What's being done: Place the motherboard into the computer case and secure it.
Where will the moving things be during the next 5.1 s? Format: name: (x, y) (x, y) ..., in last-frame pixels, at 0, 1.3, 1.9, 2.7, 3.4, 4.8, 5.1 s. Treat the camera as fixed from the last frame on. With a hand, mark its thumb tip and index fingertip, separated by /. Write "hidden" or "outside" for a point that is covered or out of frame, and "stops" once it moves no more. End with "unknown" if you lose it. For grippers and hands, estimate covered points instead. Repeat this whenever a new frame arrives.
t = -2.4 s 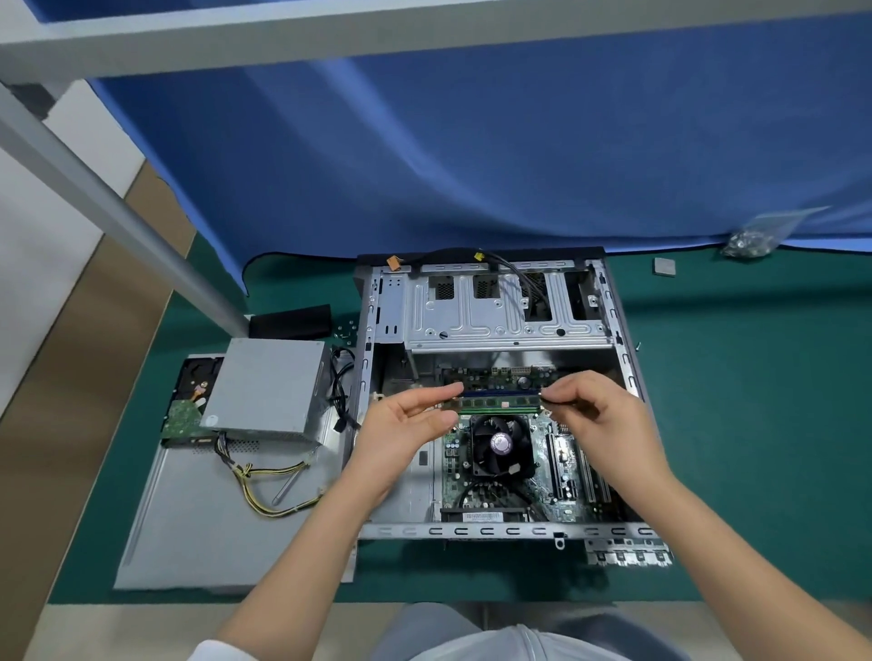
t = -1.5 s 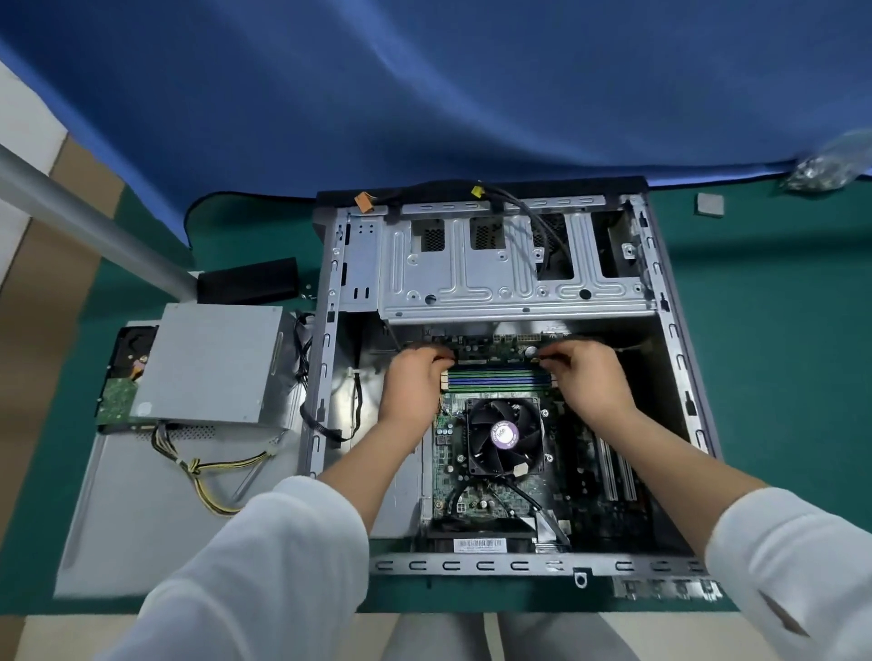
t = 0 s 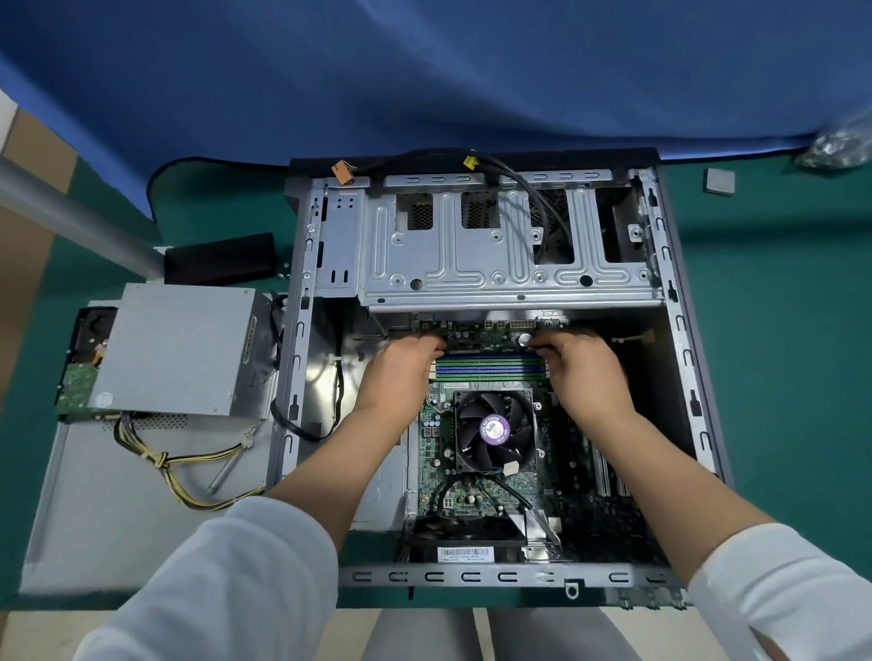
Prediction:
left hand: (424, 354)/(440, 338) (414, 361)/(442, 337) (415, 361)/(442, 338) (413, 362)/(442, 338) (459, 345)/(458, 342) (443, 359)/(424, 354) (443, 360)/(426, 353)
right hand: (547, 349)/(529, 338) (552, 350)/(529, 338) (554, 353)/(536, 343) (552, 350)/(534, 341) (500, 343)/(512, 348) (540, 364)/(554, 356) (541, 363)/(548, 358)

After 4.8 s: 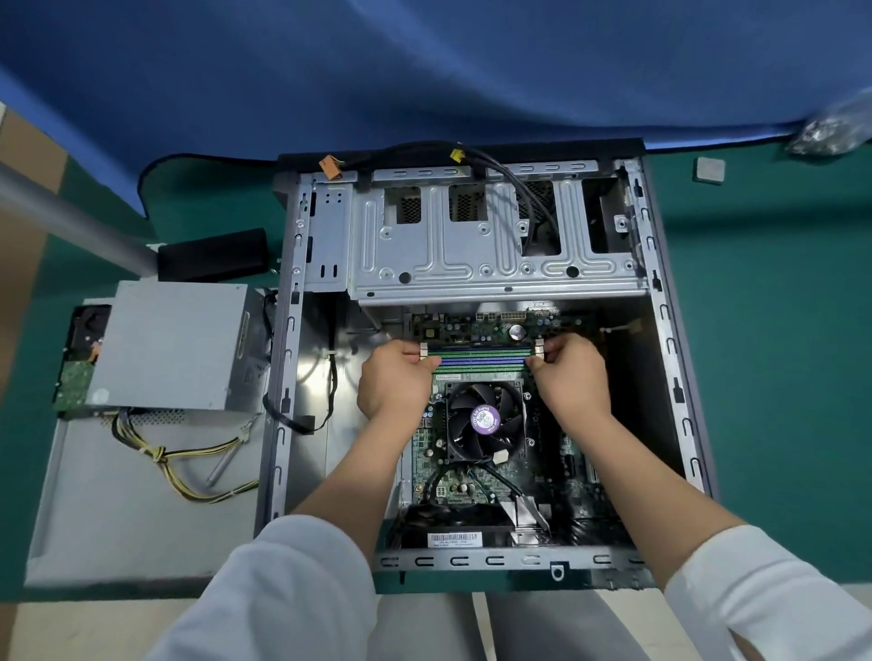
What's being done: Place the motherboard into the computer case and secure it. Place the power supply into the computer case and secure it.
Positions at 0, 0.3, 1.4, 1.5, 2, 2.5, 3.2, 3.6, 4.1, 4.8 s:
gray power supply with cables: (176, 346) (176, 346) (176, 346) (176, 346) (176, 346) (176, 346) (206, 347) (184, 339) (143, 348) (421, 361)
left hand: (435, 351)/(416, 347) (435, 352)/(418, 346) (424, 346)/(422, 344) (428, 353)/(418, 345) (438, 364)/(425, 344) (177, 381)/(171, 347) (152, 423)/(171, 418) (107, 393)/(98, 407) (2, 287)/(29, 337) (327, 231)/(131, 285)
right hand: (531, 354)/(544, 346) (532, 354)/(538, 348) (523, 333)/(539, 350) (526, 337)/(541, 354) (523, 353)/(539, 344) (405, 312)/(375, 278) (413, 313)/(377, 277) (415, 314)/(378, 278) (407, 331)/(376, 278) (520, 422)/(516, 340)

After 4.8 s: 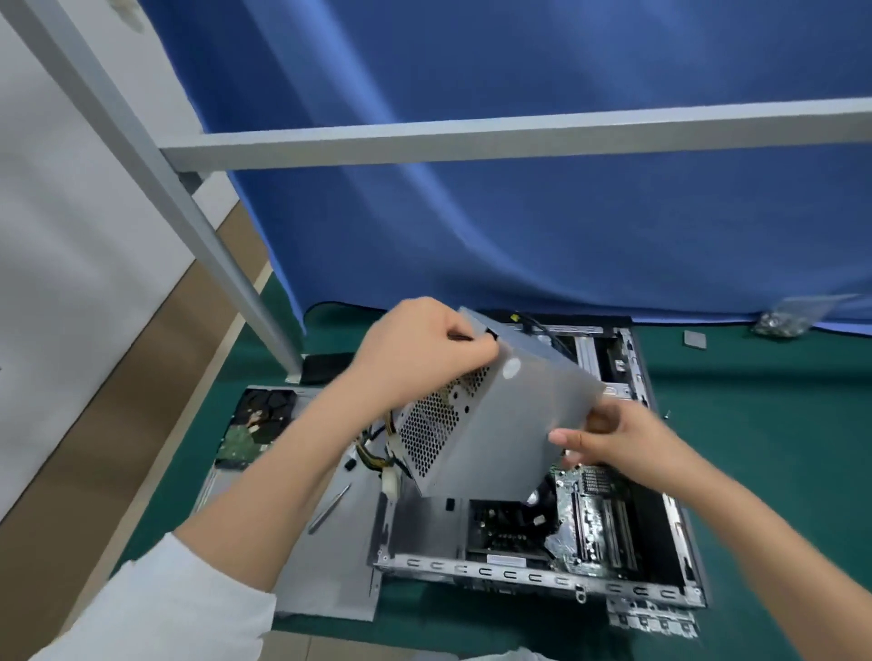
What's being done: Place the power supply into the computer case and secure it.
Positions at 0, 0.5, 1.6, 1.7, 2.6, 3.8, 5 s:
gray power supply with cables: (497, 416) (519, 473) (535, 459) (533, 452) (560, 404) (528, 460) (537, 460)
slim silver screwdriver: (330, 507) (330, 507) (330, 507) (330, 507) (330, 507) (330, 507) (348, 462)
left hand: (489, 340)/(437, 348) (572, 441)/(531, 452) (517, 499)/(496, 405) (512, 489)/(494, 405) (446, 442)/(439, 423) (468, 406)/(488, 429) (345, 478)/(346, 471)
right hand: (551, 442)/(549, 411) (566, 491)/(604, 396) (564, 503)/(572, 403) (568, 485)/(569, 380) (574, 421)/(591, 349) (500, 493)/(500, 404) (479, 393)/(499, 425)

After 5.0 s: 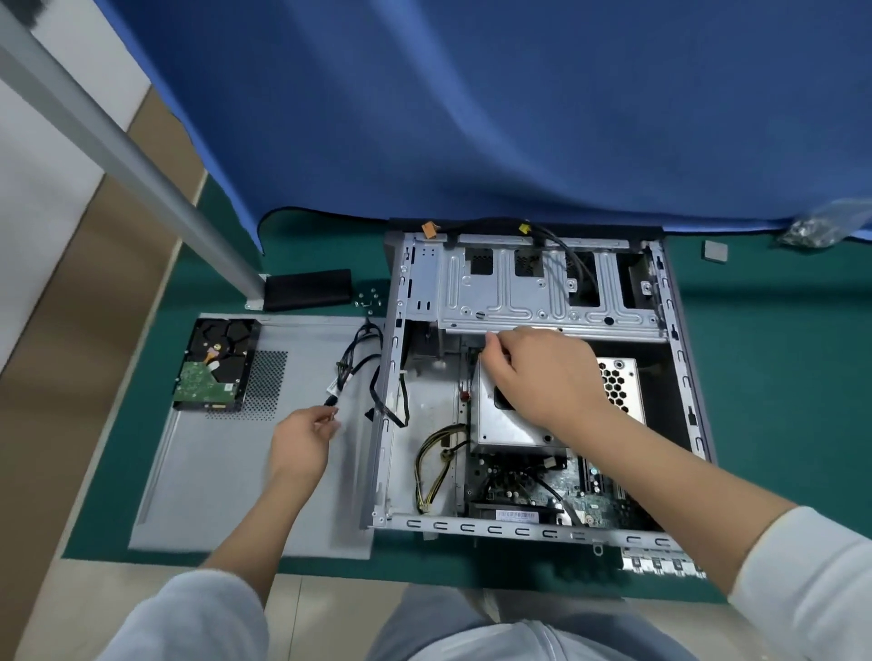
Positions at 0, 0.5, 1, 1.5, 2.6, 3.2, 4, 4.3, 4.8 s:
slim silver screwdriver: (331, 402) (454, 344) (568, 357) (485, 292) (468, 286) (468, 287) (501, 271) (518, 262) (683, 341)
left hand: (329, 420)/(329, 411) (434, 306)/(436, 291) (501, 341)/(511, 338) (447, 331)/(455, 322) (343, 306)/(349, 297) (352, 300)/(353, 300) (344, 312)/(344, 309) (374, 290)/(385, 274) (557, 350)/(566, 355)
right hand: (489, 332)/(511, 368) (483, 346)/(475, 296) (533, 333)/(505, 320) (457, 308)/(476, 297) (469, 304)/(470, 283) (475, 302)/(472, 293) (452, 310)/(471, 297) (483, 257)/(479, 281) (645, 321)/(643, 333)

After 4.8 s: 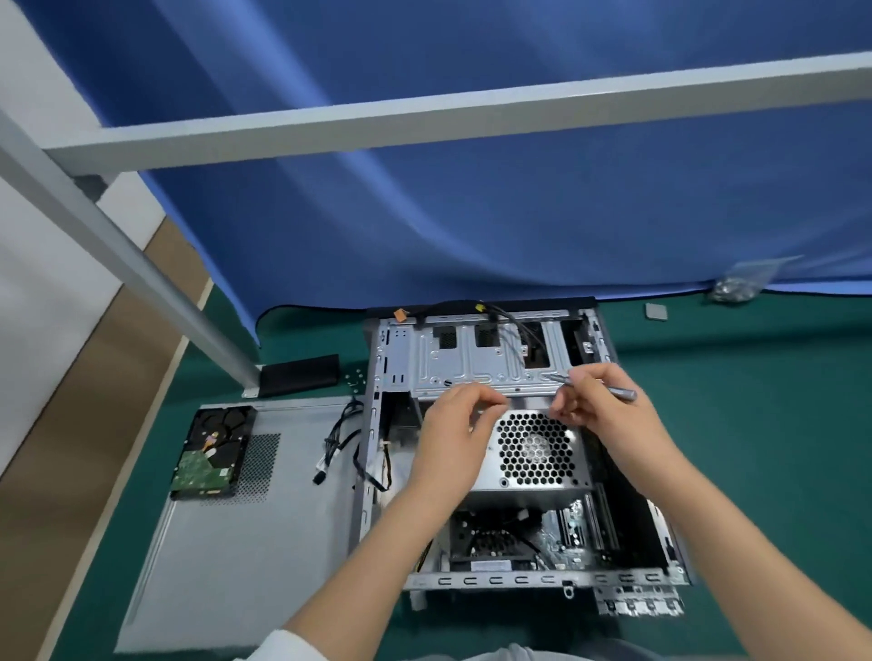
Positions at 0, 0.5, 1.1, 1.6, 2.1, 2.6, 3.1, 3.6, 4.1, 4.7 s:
slim silver screwdriver: (597, 387) (624, 408) (592, 400) (600, 396) (607, 398) (621, 376) (611, 378) (597, 378) (582, 381) (577, 382)
small metal screw: hidden hidden hidden hidden hidden (543, 395) (546, 387) (555, 401) (567, 414) (568, 413)
left hand: (502, 404)/(508, 408) (514, 406)/(517, 405) (511, 407)/(514, 404) (511, 407)/(512, 406) (512, 407)/(515, 405) (543, 402)/(536, 391) (539, 393)/(544, 384) (553, 402)/(564, 393) (571, 410)/(568, 401) (574, 431)/(550, 400)
right hand: (568, 373)/(568, 384) (603, 384)/(608, 417) (567, 384)/(579, 410) (578, 377)/(579, 417) (585, 376)/(586, 409) (597, 364)/(597, 377) (586, 369)/(592, 382) (567, 386)/(579, 386) (561, 397)/(569, 398) (571, 389)/(572, 388)

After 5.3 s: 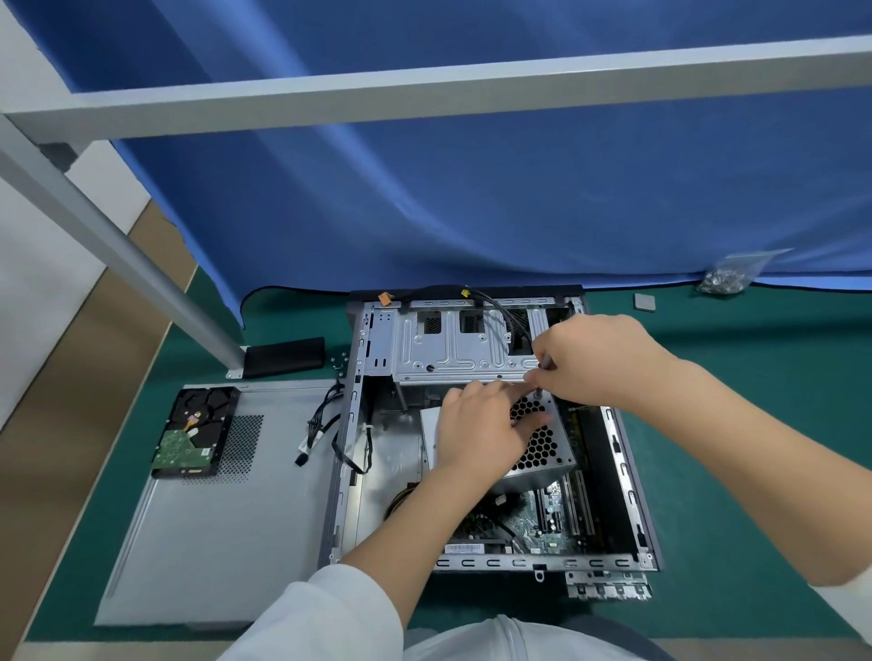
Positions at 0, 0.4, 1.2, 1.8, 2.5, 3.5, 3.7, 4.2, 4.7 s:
right hand: (521, 363)/(550, 364) (528, 374)/(541, 365) (542, 359)/(540, 361) (553, 362)/(538, 360) (543, 366)/(571, 366) (535, 361)/(569, 368) (539, 369)/(549, 356) (542, 366)/(549, 360) (532, 364)/(559, 365)

